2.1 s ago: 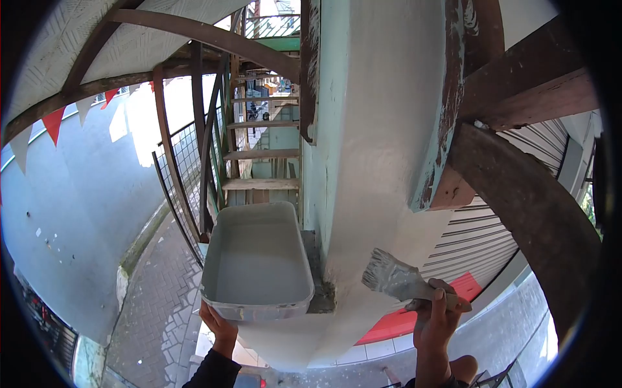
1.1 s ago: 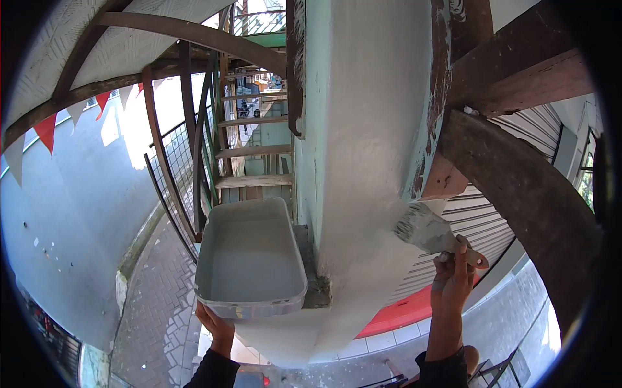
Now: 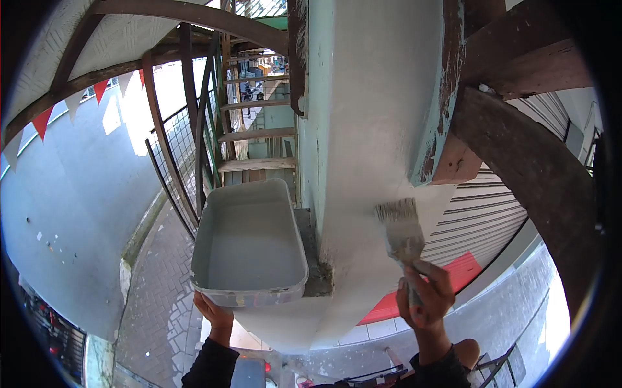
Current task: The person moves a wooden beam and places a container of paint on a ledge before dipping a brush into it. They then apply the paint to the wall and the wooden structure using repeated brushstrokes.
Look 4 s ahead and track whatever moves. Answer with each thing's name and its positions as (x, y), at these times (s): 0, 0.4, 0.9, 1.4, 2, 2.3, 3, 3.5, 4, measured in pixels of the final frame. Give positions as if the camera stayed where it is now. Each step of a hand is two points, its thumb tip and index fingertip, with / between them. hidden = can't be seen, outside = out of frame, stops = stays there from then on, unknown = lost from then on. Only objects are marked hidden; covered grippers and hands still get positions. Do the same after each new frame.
paintbrush with orange-tipped handle: (406, 244) (384, 291) (408, 250) (424, 251) (433, 221) (448, 218) (475, 220) (405, 278) (442, 236)
left hand: (200, 290)/(209, 284) (203, 291)/(208, 285) (208, 293)/(203, 285) (215, 290)/(195, 284) stops
right hand: (409, 283)/(414, 277) (391, 304)/(392, 293) (409, 287)/(412, 276) (456, 271)/(449, 255) (467, 238)/(455, 227) (479, 234)/(472, 229) (499, 243)/(495, 235) (416, 286)/(417, 278) (457, 266)/(460, 251)

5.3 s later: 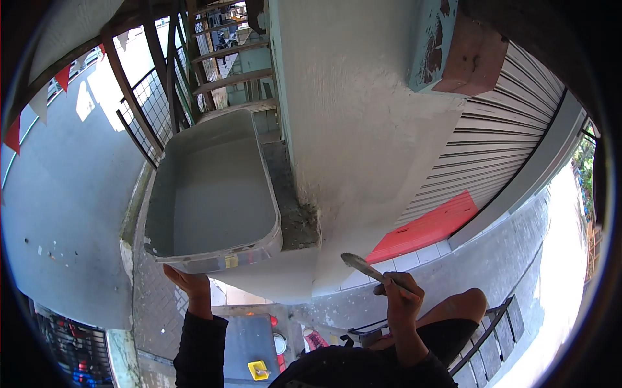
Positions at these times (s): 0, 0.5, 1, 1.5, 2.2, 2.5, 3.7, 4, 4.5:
paintbrush with orange-tipped handle: (374, 274) (372, 276) (371, 277) (396, 260) (441, 216) (457, 186) (474, 171) (428, 195) (434, 204)
left hand: (175, 259)/(170, 249) (191, 252)/(170, 246) stops
right hand: (389, 279)/(387, 278) (386, 281)/(384, 281) (385, 282)/(383, 282) (413, 271)/(409, 268) (450, 265)/(471, 232) (459, 236)/(478, 212) (496, 205)/(492, 186) (430, 233)/(435, 218) (444, 214)/(441, 210)

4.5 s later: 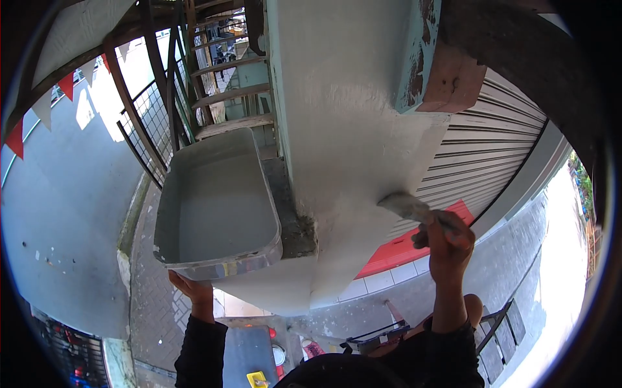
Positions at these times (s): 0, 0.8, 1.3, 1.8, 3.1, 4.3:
paintbrush with orange-tipped handle: (421, 213) (423, 232) (414, 193) (417, 172) (407, 238) (433, 214)
left hand: (193, 263)/(170, 257) (174, 268)/(175, 254) (186, 265)/(172, 257) (193, 263)/(169, 258) (184, 266)/(173, 256) (181, 267)/(173, 257)
right hand: (431, 222)/(428, 218) (431, 261)/(432, 245) (432, 243)/(439, 211) (429, 215)/(434, 187) (421, 243)/(418, 241) (446, 224)/(443, 218)

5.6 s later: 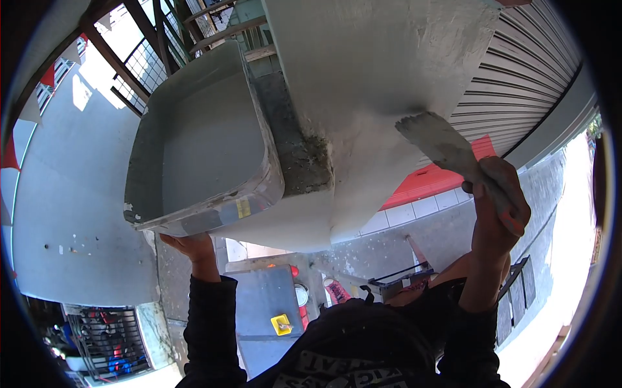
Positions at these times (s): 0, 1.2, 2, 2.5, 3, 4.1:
paintbrush with orange-tipped handle: (461, 161) (443, 181) (510, 97) (499, 109) (517, 80) (393, 169)
right hand: (472, 185)/(480, 168) (447, 189)/(447, 180) (520, 113)/(521, 104) (523, 154)/(524, 125) (540, 113)/(534, 94) (396, 179)/(399, 166)

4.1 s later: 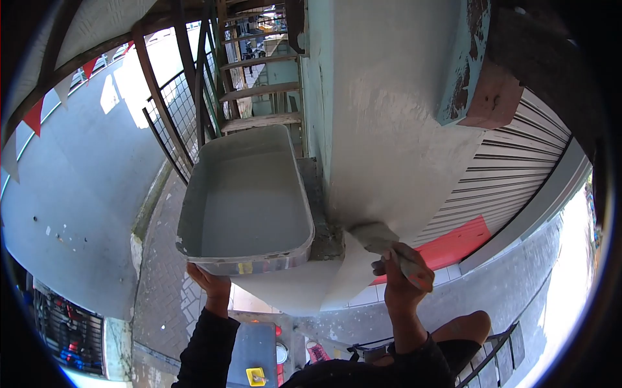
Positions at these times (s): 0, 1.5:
paintbrush with orange-tipped handle: (389, 248) (290, 175)
left hand: (210, 256)/(190, 249) (201, 254)/(205, 241)
right hand: (390, 255)/(394, 246) (280, 176)/(286, 160)

